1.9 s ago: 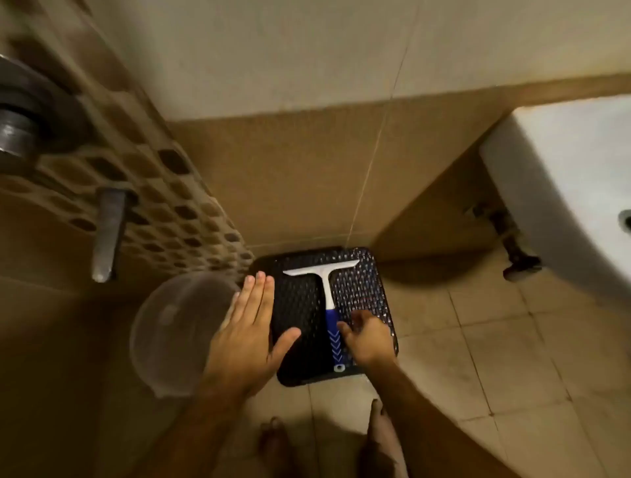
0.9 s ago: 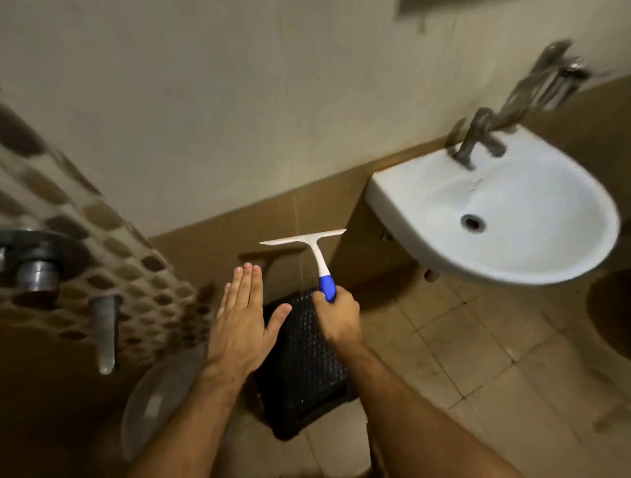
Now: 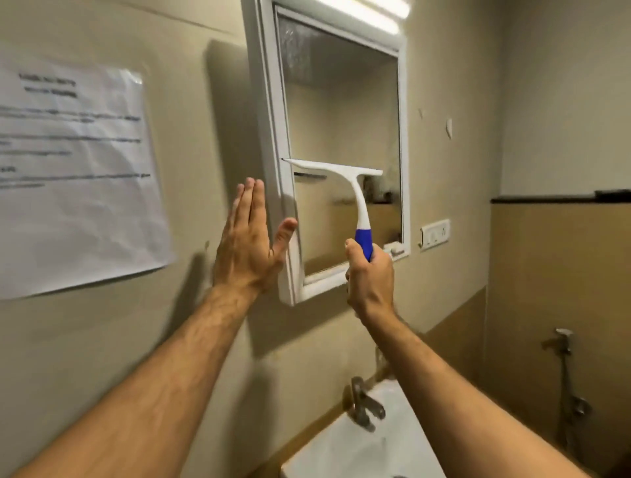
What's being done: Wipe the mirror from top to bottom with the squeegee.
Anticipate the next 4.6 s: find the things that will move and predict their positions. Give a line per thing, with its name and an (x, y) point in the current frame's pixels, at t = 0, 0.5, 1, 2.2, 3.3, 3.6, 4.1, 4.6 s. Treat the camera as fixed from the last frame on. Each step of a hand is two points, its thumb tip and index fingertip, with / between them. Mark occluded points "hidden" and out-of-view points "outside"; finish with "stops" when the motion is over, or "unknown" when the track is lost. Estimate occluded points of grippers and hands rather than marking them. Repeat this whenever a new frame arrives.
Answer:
white squeegee with blue handle: (362, 212) (360, 124) (348, 84) (355, 97) (358, 130) (355, 113) (355, 83) (350, 73)
left hand: (289, 217)/(256, 181) (291, 95)/(253, 68) (281, 99)/(253, 70) (283, 104)/(254, 74) (282, 112)/(256, 82) (282, 118)/(254, 87) stops
right hand: (348, 240)/(351, 261) (368, 131)/(349, 156) (349, 91)/(336, 121) (357, 109)/(345, 136) (356, 147)/(348, 166) (354, 127)/(344, 147) (354, 99)/(344, 119) (350, 89)/(340, 112)

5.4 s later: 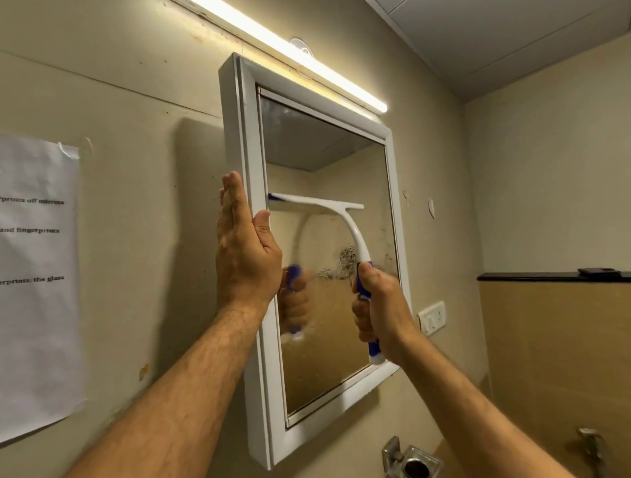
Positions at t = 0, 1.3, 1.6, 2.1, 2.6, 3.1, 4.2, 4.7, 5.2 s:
white squeegee with blue handle: (360, 244) (366, 278) (363, 286) (367, 286) (365, 286) (370, 299) (374, 350) (384, 411) (380, 425)
left hand: (263, 206)/(231, 170) (260, 217)/(230, 184) (258, 221)/(230, 188) (259, 229)/(231, 197) (260, 234)/(233, 199) (260, 265)/(235, 232) (258, 278)/(232, 245) (257, 284)/(232, 251) (253, 288)/(232, 257)
right hand: (360, 263)/(353, 291) (365, 296)/(359, 323) (362, 307)/(357, 333) (365, 308)/(360, 330) (364, 312)/(360, 334) (369, 320)/(365, 346) (374, 375)/(375, 406) (385, 436)/(385, 476) (381, 455)/outside

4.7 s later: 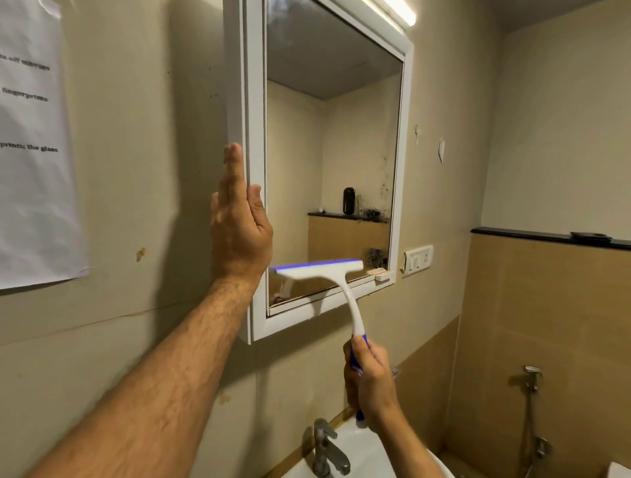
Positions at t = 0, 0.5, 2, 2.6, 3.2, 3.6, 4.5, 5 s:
white squeegee with blue handle: (355, 313) (349, 323) (354, 238) (351, 78) (357, 133) (366, 117) (372, 126) (370, 159)
left hand: (249, 183)/(227, 147) (245, 187)/(226, 154) (253, 73)/(227, 30) (261, 81)/(229, 27) (262, 81)/(231, 28) (242, 75)/(231, 61) (246, 76)/(215, 35) (258, 92)/(229, 42)
right hand: (352, 332)/(347, 361) (346, 345)/(342, 372) (352, 253)/(346, 280) (351, 96)/(330, 120) (361, 147)/(340, 176) (368, 133)/(348, 162) (375, 141)/(355, 170) (372, 171)/(354, 202)

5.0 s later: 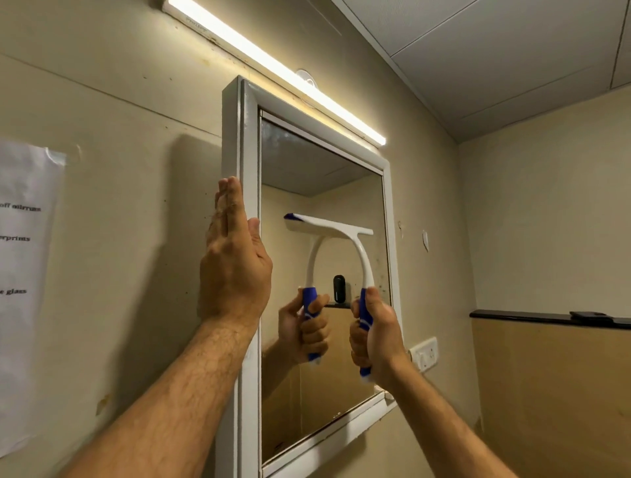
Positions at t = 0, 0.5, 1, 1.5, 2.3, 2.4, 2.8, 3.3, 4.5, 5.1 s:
white squeegee with blue handle: (367, 270) (375, 298) (372, 317) (375, 310) (381, 400) (381, 399) (370, 426) (362, 417) (362, 414) (361, 421)
left hand: (253, 219)/(226, 179) (254, 221)/(229, 180) (252, 223)/(229, 183) (257, 260)/(229, 218) (249, 280)/(223, 242) (248, 280)/(224, 243) (243, 279)/(218, 245) (235, 285)/(220, 251) (226, 306)/(218, 271) (225, 306)/(219, 271)
right hand: (371, 283)/(354, 316) (379, 314)/(365, 350) (377, 332)/(364, 371) (378, 325)/(368, 364) (389, 421)/(377, 462) (388, 419)/(375, 462) (377, 461)/outside (367, 452)/outside (372, 447)/outside (368, 459)/outside

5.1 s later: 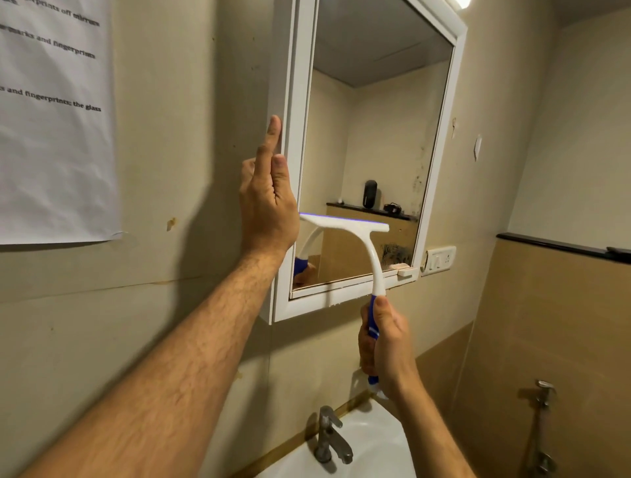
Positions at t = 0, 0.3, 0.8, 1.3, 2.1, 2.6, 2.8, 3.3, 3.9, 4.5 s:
white squeegee with blue handle: (378, 273) (384, 250) (381, 285) (372, 316) (379, 309) (393, 236) (392, 161) (421, 53) (405, 38) (403, 61)
left hand: (272, 155)/(267, 121) (273, 157)/(268, 122) (273, 158)/(269, 125) (275, 165)/(270, 133) (276, 167)/(270, 134) (277, 162)/(273, 131) (287, 122)/(277, 103) (301, 46)/outside (300, 49)/(281, 2) (300, 51)/(279, 2)
right hand: (379, 297)/(362, 323) (386, 270)/(368, 298) (382, 305)/(370, 333) (372, 339)/(360, 363) (379, 328)/(368, 355) (391, 256)/(375, 282) (393, 183)/(372, 209) (422, 79)/(397, 105) (402, 63)/(377, 89) (399, 83)/(378, 111)

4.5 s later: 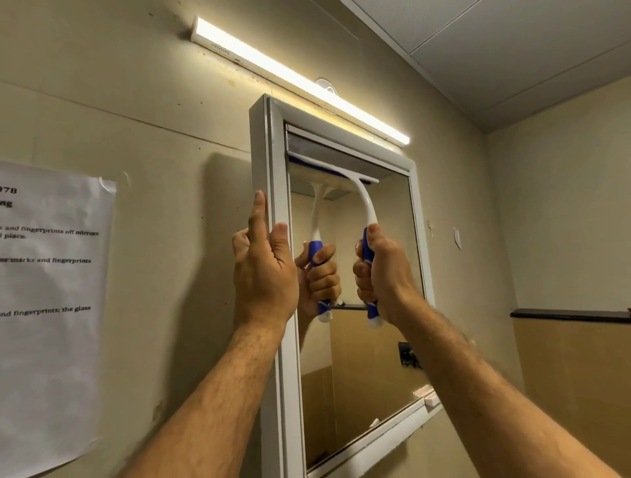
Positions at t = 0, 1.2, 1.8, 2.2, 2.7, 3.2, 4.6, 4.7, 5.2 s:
white squeegee with blue handle: (370, 210) (376, 214) (394, 328) (395, 377) (396, 370) (394, 381) outside (416, 461) outside
left hand: (278, 222)/(256, 189) (271, 233)/(260, 208) (266, 244)/(259, 212) (268, 263)/(263, 231) (267, 267)/(256, 236) (288, 271)/(245, 251) (276, 305)/(252, 293) stops
right hand: (371, 225)/(358, 252) (378, 232)/(367, 261) (397, 349)/(387, 380) (400, 404)/(393, 439) (400, 398)/(398, 431) (403, 414)/(393, 450) outside outside outside

